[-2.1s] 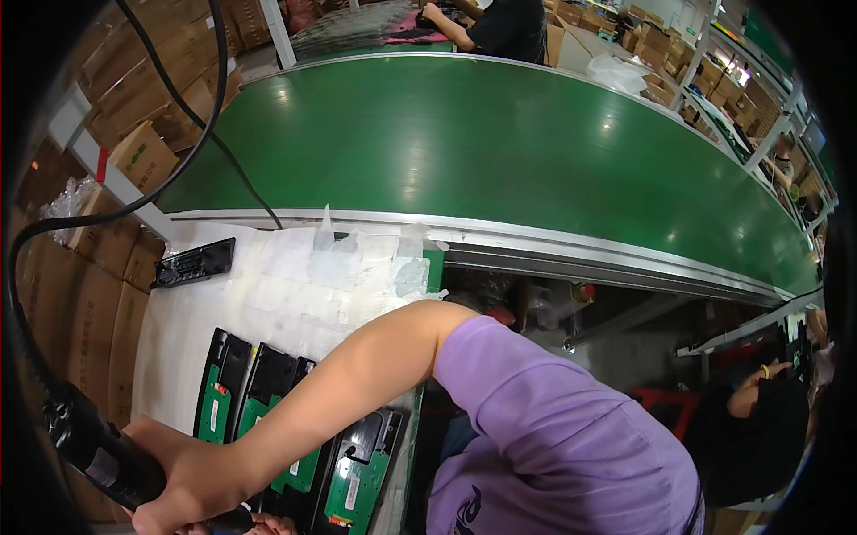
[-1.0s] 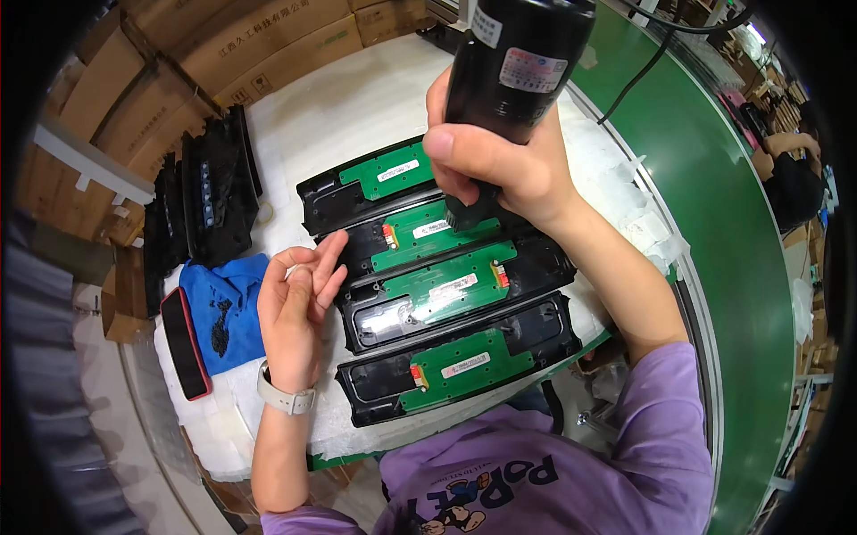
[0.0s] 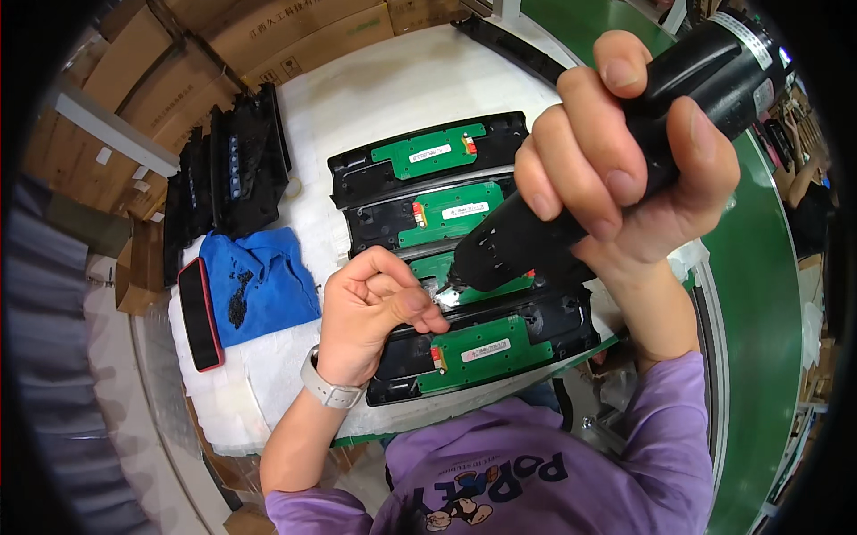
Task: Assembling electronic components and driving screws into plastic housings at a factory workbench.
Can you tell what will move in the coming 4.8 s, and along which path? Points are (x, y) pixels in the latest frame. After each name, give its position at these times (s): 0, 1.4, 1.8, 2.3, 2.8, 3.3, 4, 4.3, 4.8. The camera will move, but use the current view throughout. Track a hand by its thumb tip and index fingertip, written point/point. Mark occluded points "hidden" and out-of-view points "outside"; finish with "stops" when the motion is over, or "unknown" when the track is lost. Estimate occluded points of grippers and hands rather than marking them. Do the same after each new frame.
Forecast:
black electric screwdriver: (629, 147) (547, 71) (517, 70) (608, 94) (595, 85) (608, 141) (585, 182) (572, 186) (531, 133)
left hand: (421, 292)/(413, 282) (429, 283)/(414, 241) (419, 277)/(410, 239) (250, 273)/(237, 271) (225, 264)/(224, 261) (357, 258)/(378, 265) (427, 294)/(436, 285) (425, 296)/(435, 292) (414, 282)/(416, 275)
right hand: (713, 101)/(615, 46) (491, 80)/(495, 80) (455, 97)/(472, 101) (637, 47)/(595, 39) (591, 62)/(542, 53) (686, 94)/(590, 22) (700, 161)/(603, 89) (662, 129)/(548, 74) (447, 183)/(452, 144)

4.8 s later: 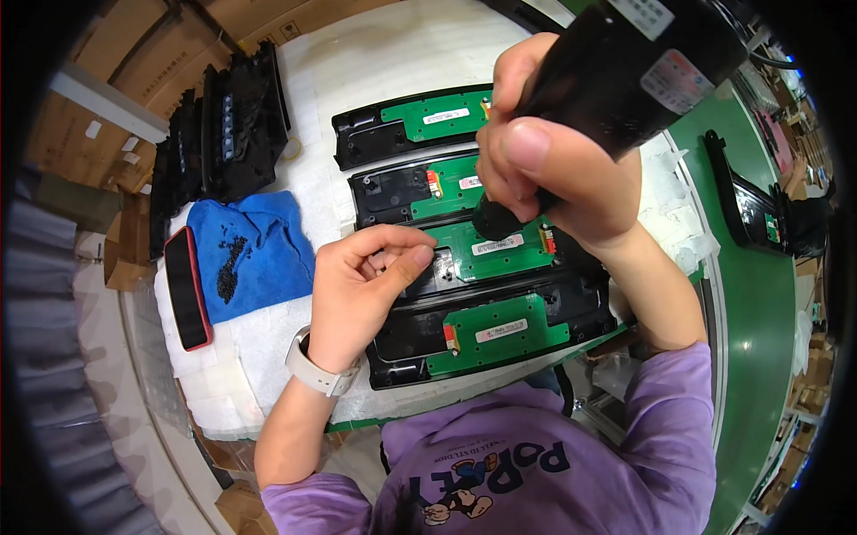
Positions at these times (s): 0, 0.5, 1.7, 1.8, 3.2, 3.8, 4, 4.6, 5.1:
black electric screwdriver: (596, 94) (563, 93) (659, 155) (658, 154) (583, 64) (683, 128) (682, 134) (660, 123) (645, 82)
left hand: (427, 252)/(429, 245) (415, 228)/(426, 248) (444, 276)/(441, 267) (443, 277)/(440, 267) (358, 213)/(378, 207) (429, 264)/(431, 245) (444, 281)/(451, 260) (448, 291)/(446, 262) (341, 223)/(348, 203)
right hand: (499, 136)/(498, 96) (437, 190)/(455, 141) (737, 101)/(643, 32) (734, 95)/(642, 24) (494, 141)/(521, 145) (768, 88)/(675, 20) (771, 102)/(671, 28) (708, 72)/(618, 40) (554, 118)/(552, 86)

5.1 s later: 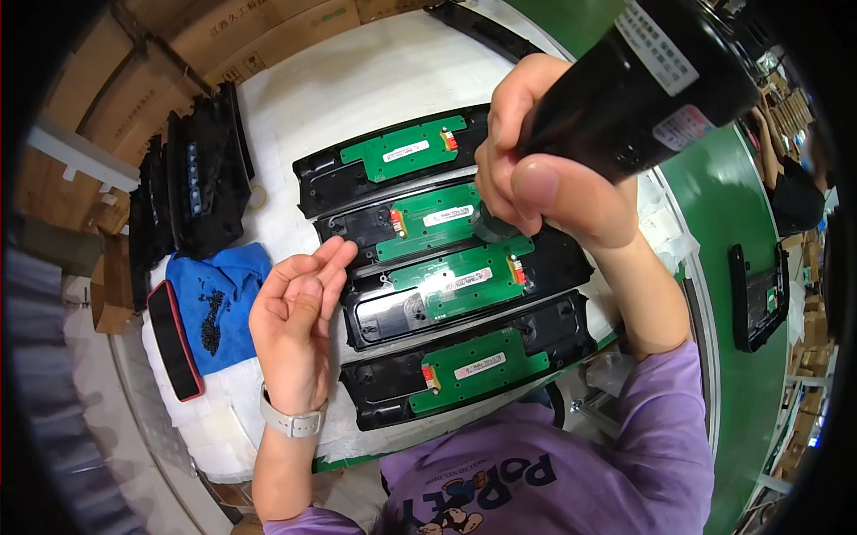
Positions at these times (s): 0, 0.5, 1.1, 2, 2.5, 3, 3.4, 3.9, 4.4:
black electric screwdriver: (609, 114) (605, 141) (643, 259) (602, 287) (591, 214) (539, 200) (590, 230) (617, 239) (620, 284)
left hand: (311, 276)/(315, 255) (340, 285)/(347, 260) (389, 296)/(406, 276) (395, 305)/(418, 285) (369, 305)/(372, 271) (340, 269)/(361, 262) (337, 267)/(360, 265) (414, 321)/(411, 303) (424, 332)/(425, 325)
right hand: (507, 171)/(505, 126) (468, 229)/(493, 188) (778, 289)/(689, 161) (713, 313)/(586, 179) (488, 306)/(461, 203) (399, 310)/(411, 251) (526, 305)/(461, 196) (749, 190)/(656, 110) (758, 258)/(623, 146)

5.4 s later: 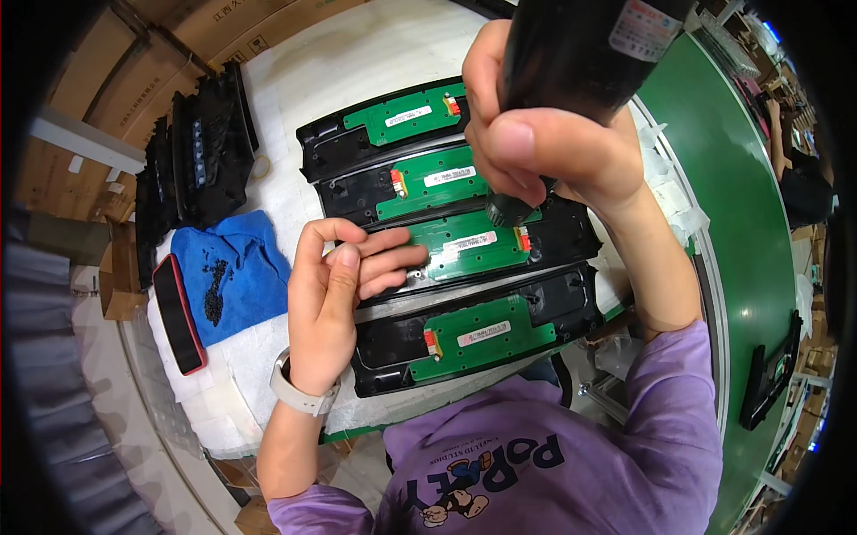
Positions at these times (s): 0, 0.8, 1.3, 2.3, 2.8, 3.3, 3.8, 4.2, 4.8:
black electric screwdriver: (569, 74) (686, 128) (693, 157) (676, 94) (686, 89) (671, 95) (655, 83) (659, 89) (723, 114)
black plastic housing with circuit board: (437, 181) (437, 181) (437, 181) (437, 181) (444, 172) (441, 175) (439, 178) (434, 177) (433, 152)
left hand: (352, 240)/(367, 236) (397, 271)/(394, 271) (422, 287)/(401, 285) (431, 276)/(405, 220) (393, 238)/(396, 216) unknown
right hand: (504, 127)/(487, 105) (725, 82)/(667, 59) (726, 129)/(656, 87) (702, 62)/(604, 17) (655, 137)/(605, 64) (643, 144)/(604, 70) (573, 112)/(584, 83) (660, 94)/(617, 56) (778, 104)/(749, 71)

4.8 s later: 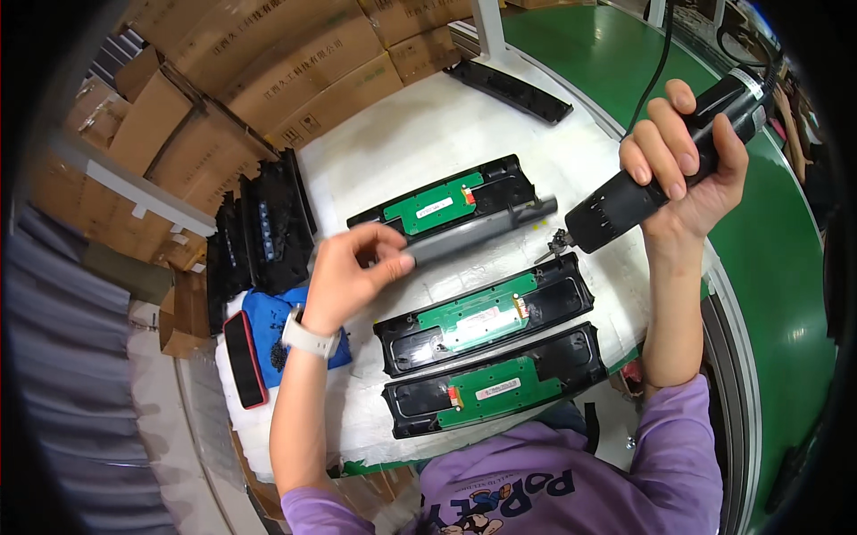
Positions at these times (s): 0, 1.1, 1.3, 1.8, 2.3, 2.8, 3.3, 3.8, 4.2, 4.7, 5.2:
black electric screwdriver: (669, 163) (624, 184) (619, 176) (592, 183) (580, 179) (461, 154) (413, 209) (439, 197) (478, 167) (475, 169) (437, 177)
black plastic housing with circuit board: (449, 241) (398, 244) stops
black plastic housing with circuit board: (482, 316) (459, 272) (460, 268) (453, 271) stops
black plastic housing with circuit board: (495, 385) (487, 324) stops
left hand: (405, 260)/(396, 248) (491, 364)/(473, 298) (487, 351)/(467, 290) (293, 332)/(282, 317) (274, 322)/(271, 321) (335, 263)/(352, 269) (395, 301)/(414, 295) (417, 316)/(419, 310) (370, 290)/(390, 278) (354, 279)/(380, 278) (377, 288)/(383, 272)
right hand: (727, 124)/(689, 105) (691, 122)/(626, 102) (678, 123)/(612, 100) (628, 144)/(581, 129) (605, 151)/(553, 139) (490, 45)/(409, 82) (403, 51)/(292, 112) (456, 77)/(365, 109) (428, 160)/(439, 174) (420, 196)/(426, 180) (401, 241)/(424, 220)

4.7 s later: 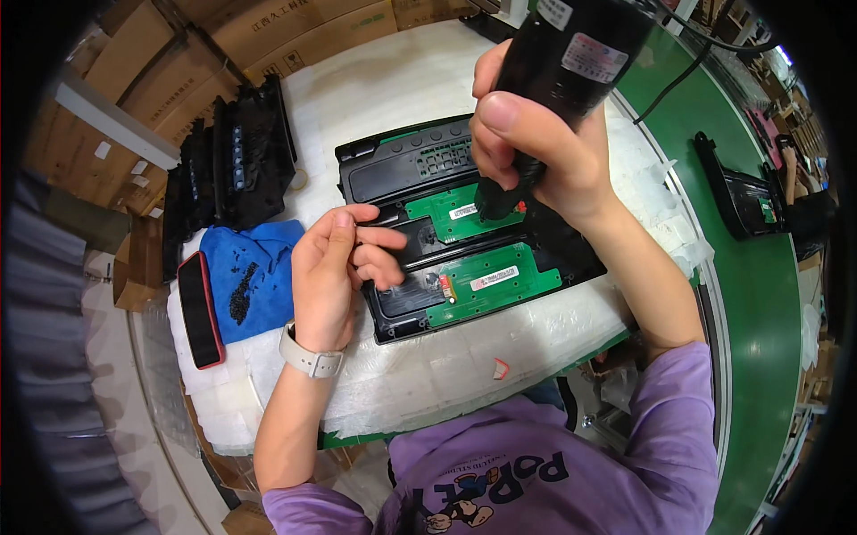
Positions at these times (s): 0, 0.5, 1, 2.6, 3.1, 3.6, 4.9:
black electric screwdriver: (552, 91) (488, 95) (652, 109) (587, 91) (567, 81) (663, 142) (608, 66)
left hand: (345, 211)/(375, 213) (370, 225)/(377, 207) (389, 248)/(396, 257) (343, 217)/(368, 227) (370, 228)/(377, 219) (414, 248)/(430, 253) (333, 218)/(360, 210)
right hand: (485, 103)/(481, 93) (436, 159)/(462, 142) (656, 93)/(583, 93) (533, 85)/(535, 108) (502, 114)/(518, 125) (736, 105)/(628, 46) (578, 44)/(570, 59)

